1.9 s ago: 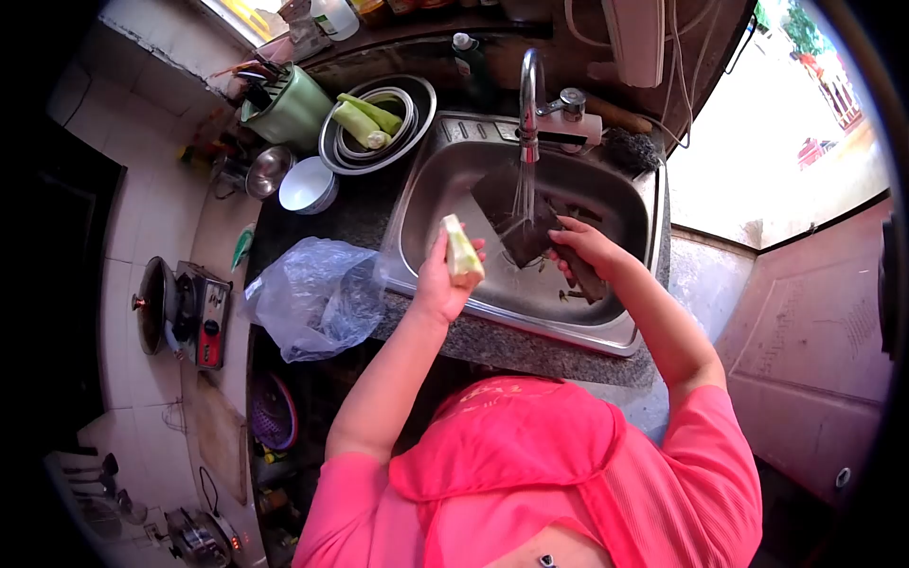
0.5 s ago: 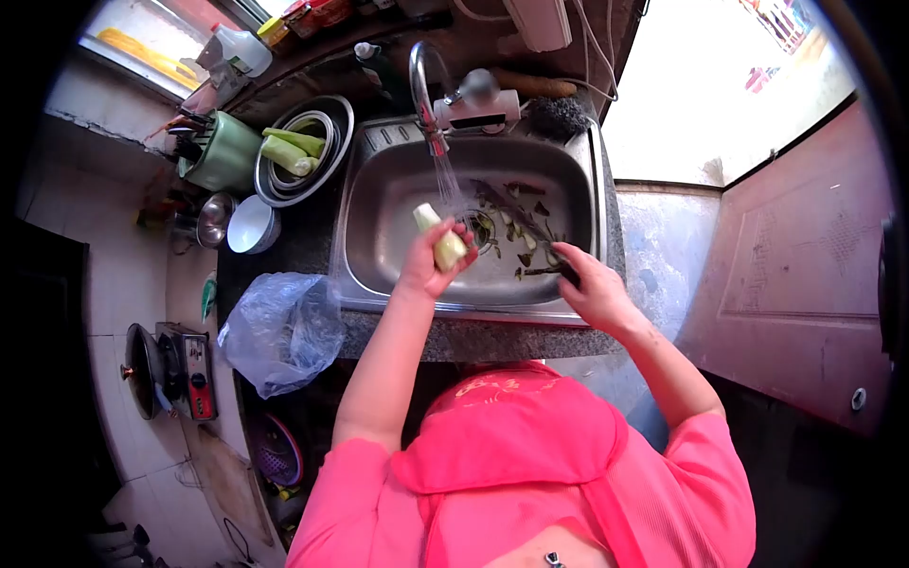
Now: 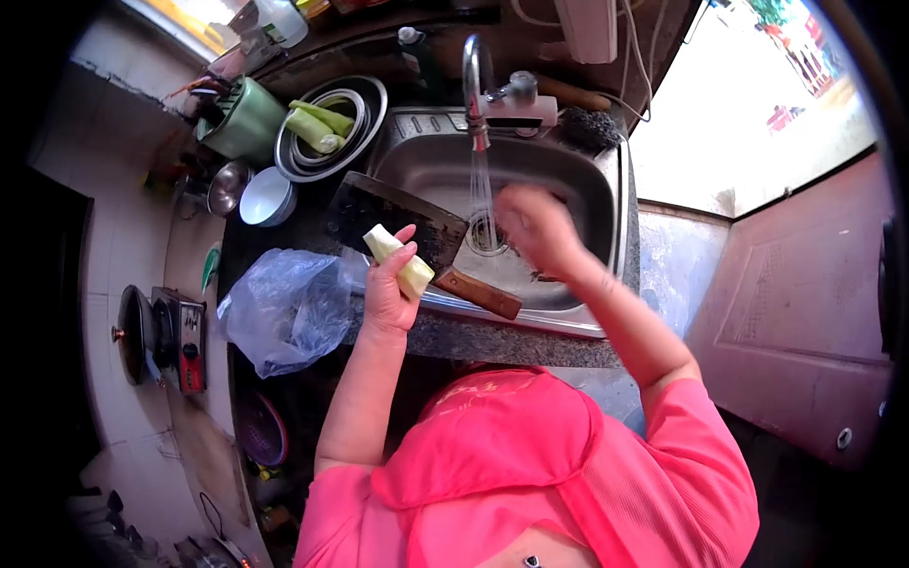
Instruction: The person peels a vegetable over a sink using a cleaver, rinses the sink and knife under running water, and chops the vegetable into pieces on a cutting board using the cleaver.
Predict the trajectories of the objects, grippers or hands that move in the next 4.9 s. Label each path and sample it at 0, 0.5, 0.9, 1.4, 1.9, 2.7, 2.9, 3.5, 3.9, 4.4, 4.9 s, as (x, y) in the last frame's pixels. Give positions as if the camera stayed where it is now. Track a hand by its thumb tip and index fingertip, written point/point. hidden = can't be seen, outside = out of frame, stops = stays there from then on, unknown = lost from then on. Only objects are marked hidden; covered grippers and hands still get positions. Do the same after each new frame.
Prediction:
peeled pale green vegetable piece: (398, 261) (383, 282) (385, 287) (381, 283) (408, 309) (381, 402) (358, 449) (328, 515) (332, 531) (336, 488) (354, 402)
cleaver with wooden handle: (419, 241) (403, 264) (404, 264) (403, 263) (428, 283) (398, 373) (374, 426) (338, 495) (338, 508) (348, 460) (371, 363)
bunch of green vegetable peels: (540, 240) (540, 240) (540, 240) (540, 284) (530, 281) (513, 300) (512, 281) (422, 416) hidden hidden hidden
left hand: (411, 247)/(407, 227) (389, 269)/(395, 250) (388, 274)/(395, 255) (386, 274)/(395, 254) (410, 296)/(413, 275) (378, 391)/(380, 365) (355, 440)/(354, 416) (320, 508)/(317, 491) (325, 526)/(320, 509) (330, 481)/(327, 458) (351, 390)/(345, 364)
right hand: (502, 221)/(501, 206) (520, 121)/(517, 103) (499, 215)/(489, 197) (537, 274)/(537, 271) (528, 297)/(522, 278) (517, 307)/(521, 298) (513, 277)/(520, 281) (431, 387)/(430, 396) (445, 307)/(442, 306) (490, 338)/(482, 323) (520, 266)/(515, 264)

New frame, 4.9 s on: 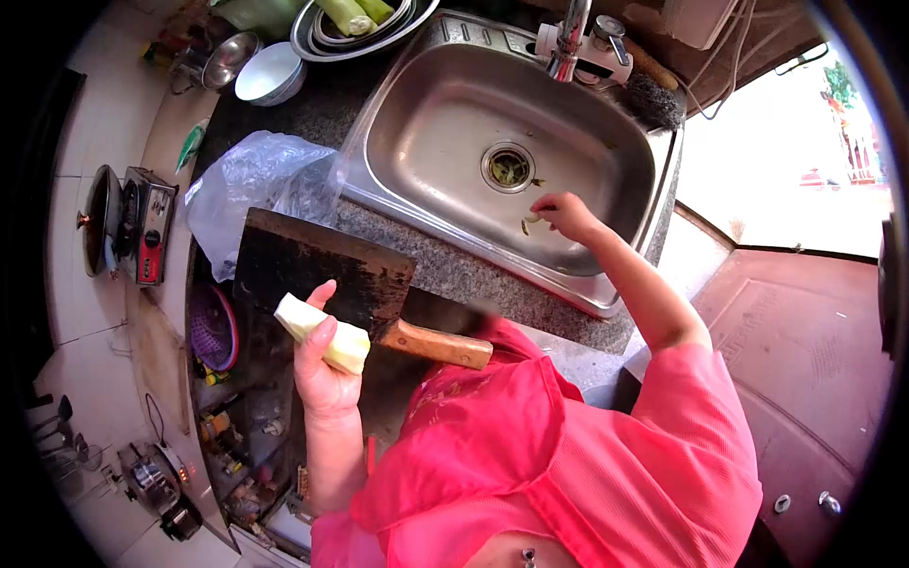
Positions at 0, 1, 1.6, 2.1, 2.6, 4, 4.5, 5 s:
peeled pale green vegetable piece: (322, 334) (266, 442) (275, 400) (301, 326) (315, 297) (311, 303) (284, 374) (284, 438)
cleaver with wooden handle: (352, 288) (275, 406) (287, 353) (325, 276) (343, 248) (336, 255) (303, 325) (291, 408)
round metal sink strainer: (507, 168) (507, 168) (507, 168) (507, 168) (507, 168) (505, 170) (513, 163) (386, 307)
left hand: (322, 319)/(318, 283) (259, 435)/(253, 398) (268, 389)/(264, 351) (297, 306)/(295, 277) (312, 277)/(313, 248) (311, 287)/(310, 258) (283, 367)/(280, 327) (276, 430)/(272, 409)
right hand: (538, 213)/(533, 210) (428, 308)/(418, 296) (552, 187)/(547, 173) (536, 193)/(535, 180) (559, 144)/(555, 140) (509, 169)/(506, 163) (526, 186)/(521, 185) (398, 335)/(391, 329)

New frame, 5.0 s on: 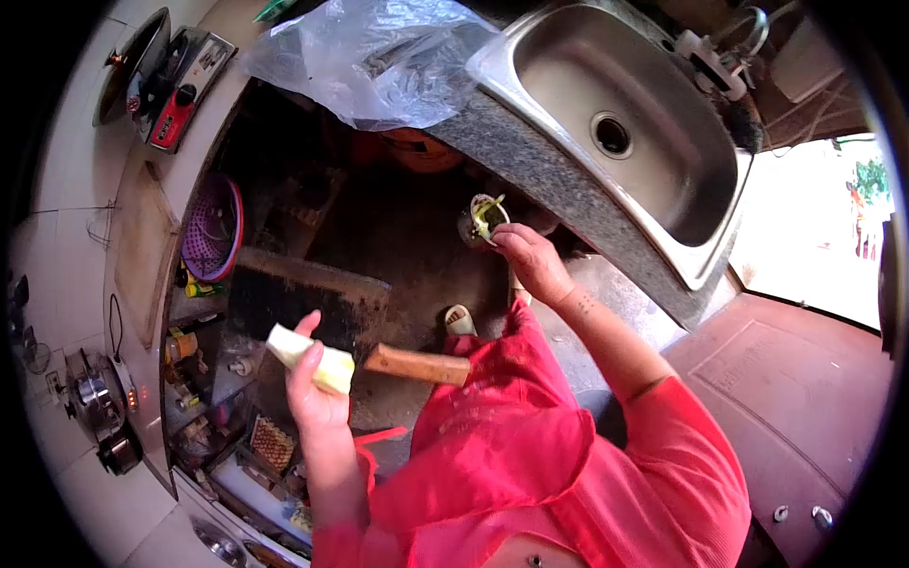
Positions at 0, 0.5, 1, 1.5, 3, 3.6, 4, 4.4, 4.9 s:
peeled pale green vegetable piece: (311, 359) (323, 363) (326, 363) (517, 181) (559, 99) (450, 146) (270, 349) (394, 263) (666, 109)
cleaver with wooden handle: (335, 315) (344, 332) (353, 311) (554, 133) (587, 88) (506, 111) (313, 285) (467, 204) (677, 100)
round metal sink strainer: (486, 220) (485, 221) (484, 221) (615, 135) (613, 134) (613, 134) (613, 134) (613, 134) hidden
left hand: (306, 344)/(301, 313) (324, 354)/(321, 332) (321, 349)/(316, 312) (539, 157)/(499, 122) (574, 73)/(541, 59) (462, 108)/(435, 82) (265, 331)/(261, 279) (413, 244)/(404, 175) (683, 103)/(674, 92)
right hand: (503, 252)/(498, 242) (542, 186)/(541, 184) (506, 251)/(501, 235) (631, 130)/(631, 120) (657, 236)/(650, 236) (630, 182)/(621, 162) (501, 237)/(494, 220) (668, 116)/(664, 112) (698, 194)/(705, 149)

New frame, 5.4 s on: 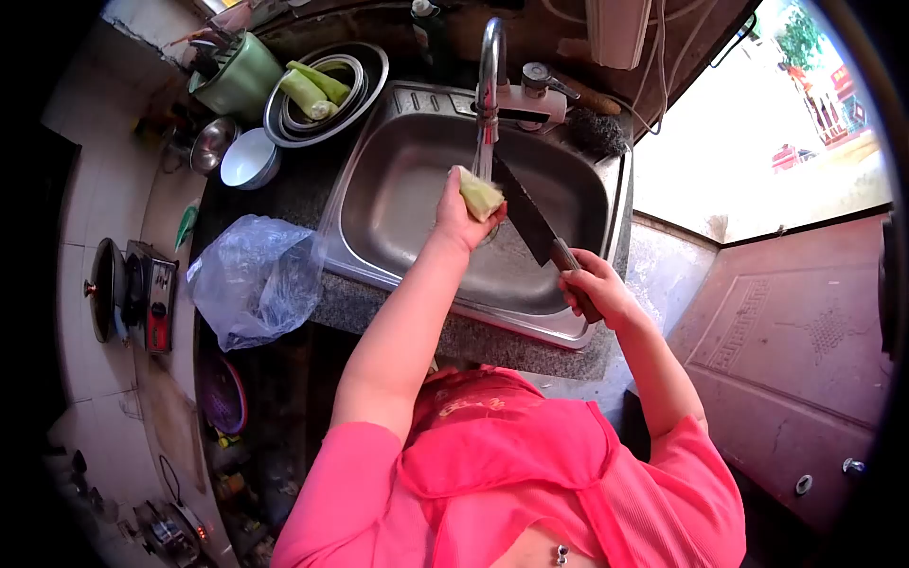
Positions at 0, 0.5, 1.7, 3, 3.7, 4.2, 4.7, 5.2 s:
peeled pale green vegetable piece: (477, 195) (456, 242) (445, 248) (370, 291) (235, 498) (249, 543) (218, 511) (229, 480)
cleaver with wooden handle: (533, 223) (494, 220) (500, 210) (383, 253) (193, 397) (174, 418) stops
translucent plastic bag: (256, 280) (256, 280) (256, 280) (256, 280) (256, 280) (256, 280) (256, 280) (240, 432)
left hand: (457, 169)/(476, 173) (466, 220)/(462, 224) (465, 234)/(452, 227) (382, 271)/(369, 265) (225, 490)/(226, 485) (239, 540)/(240, 537) (208, 505)/(210, 501) (219, 475)/(219, 451)
right hand: (566, 275)/(557, 257) (537, 275)/(535, 238) (535, 263)/(518, 233) (493, 260)/(487, 207) (231, 436)/(206, 417) (183, 431)/(179, 425) (235, 322)/(191, 286) (234, 461)/(227, 458)

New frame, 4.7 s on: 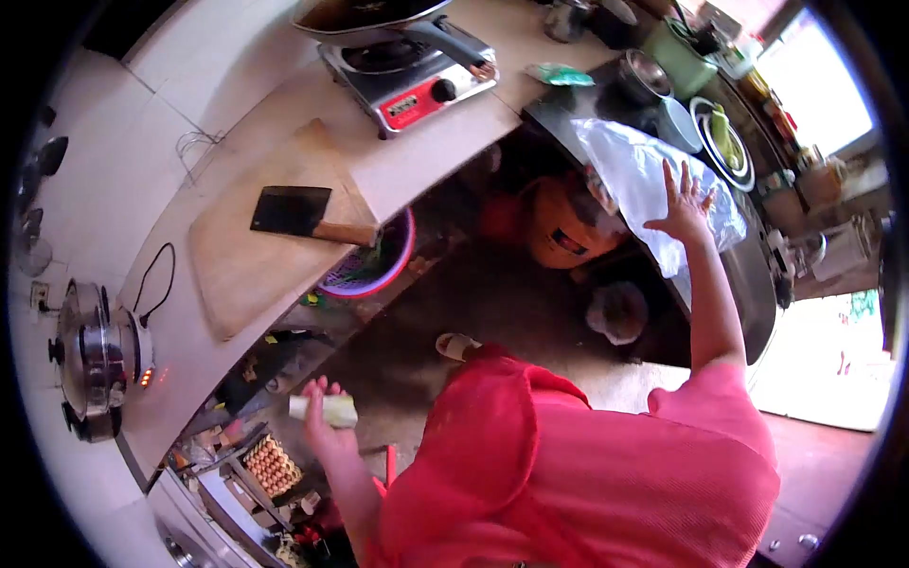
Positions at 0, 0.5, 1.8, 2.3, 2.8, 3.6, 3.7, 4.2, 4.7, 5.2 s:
peeled pale green vegetable piece: (324, 409) (485, 376) (543, 376) (551, 374) (549, 374) (762, 292) (769, 281) (768, 279) (756, 288) (730, 256)
translucent plastic bag: (656, 187) (513, 318) (617, 310) (618, 310) (619, 312) hidden hidden hidden hidden hidden
left hand: (312, 390)/(309, 383) (496, 362)/(490, 325) (547, 369)/(543, 361) (554, 367)/(552, 359) (552, 367)/(550, 361) (770, 286)/(766, 283) (777, 272)/(772, 274) (767, 270)/(767, 276) (762, 291)/(757, 282) (739, 257)/(731, 245)
right hand: (659, 224)/(666, 162) (525, 352)/(520, 342) (622, 308)/(625, 304) (618, 318)/(623, 313) (613, 316)/(622, 312) (796, 290)/(793, 282) (799, 269)/(794, 262) (779, 282)/(775, 275) (793, 280)/(801, 275) (759, 249)/(759, 243)

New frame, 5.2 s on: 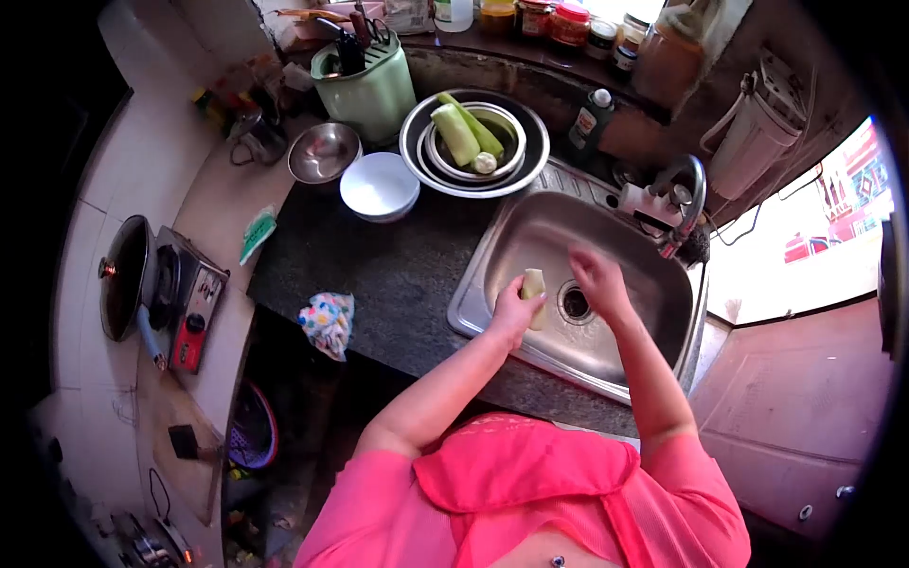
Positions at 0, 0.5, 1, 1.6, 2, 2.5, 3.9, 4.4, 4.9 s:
peeled pale green vegetable piece: (534, 298) (442, 291) (412, 285) (313, 415) (257, 545) outside (197, 517) (203, 512) (181, 498)
cleaver with wooden handle: (189, 443) (189, 443) (189, 443) (189, 443) (189, 443) (189, 443) (189, 443) (189, 443) (183, 418)
small steel bowl of peeled vegetables: (470, 139) (475, 140) (496, 143) (410, 346) (244, 483) (192, 532) (172, 513) stops
left hand: (547, 294)/(535, 278) (449, 283)/(450, 270) (412, 276)/(415, 259) (318, 414)/(304, 390) (254, 544)/(246, 536) outside (196, 514)/(194, 512) (200, 508)/(202, 510) (177, 492)/(177, 493)
right hand: (575, 264)/(575, 251) (519, 151)/(533, 144) (534, 161)/(539, 153) (463, 321)/(451, 299) (255, 467)/(244, 453) (191, 522)/(184, 510) (226, 480)/(210, 475) (207, 459)/(192, 459) (181, 420)/(172, 393)

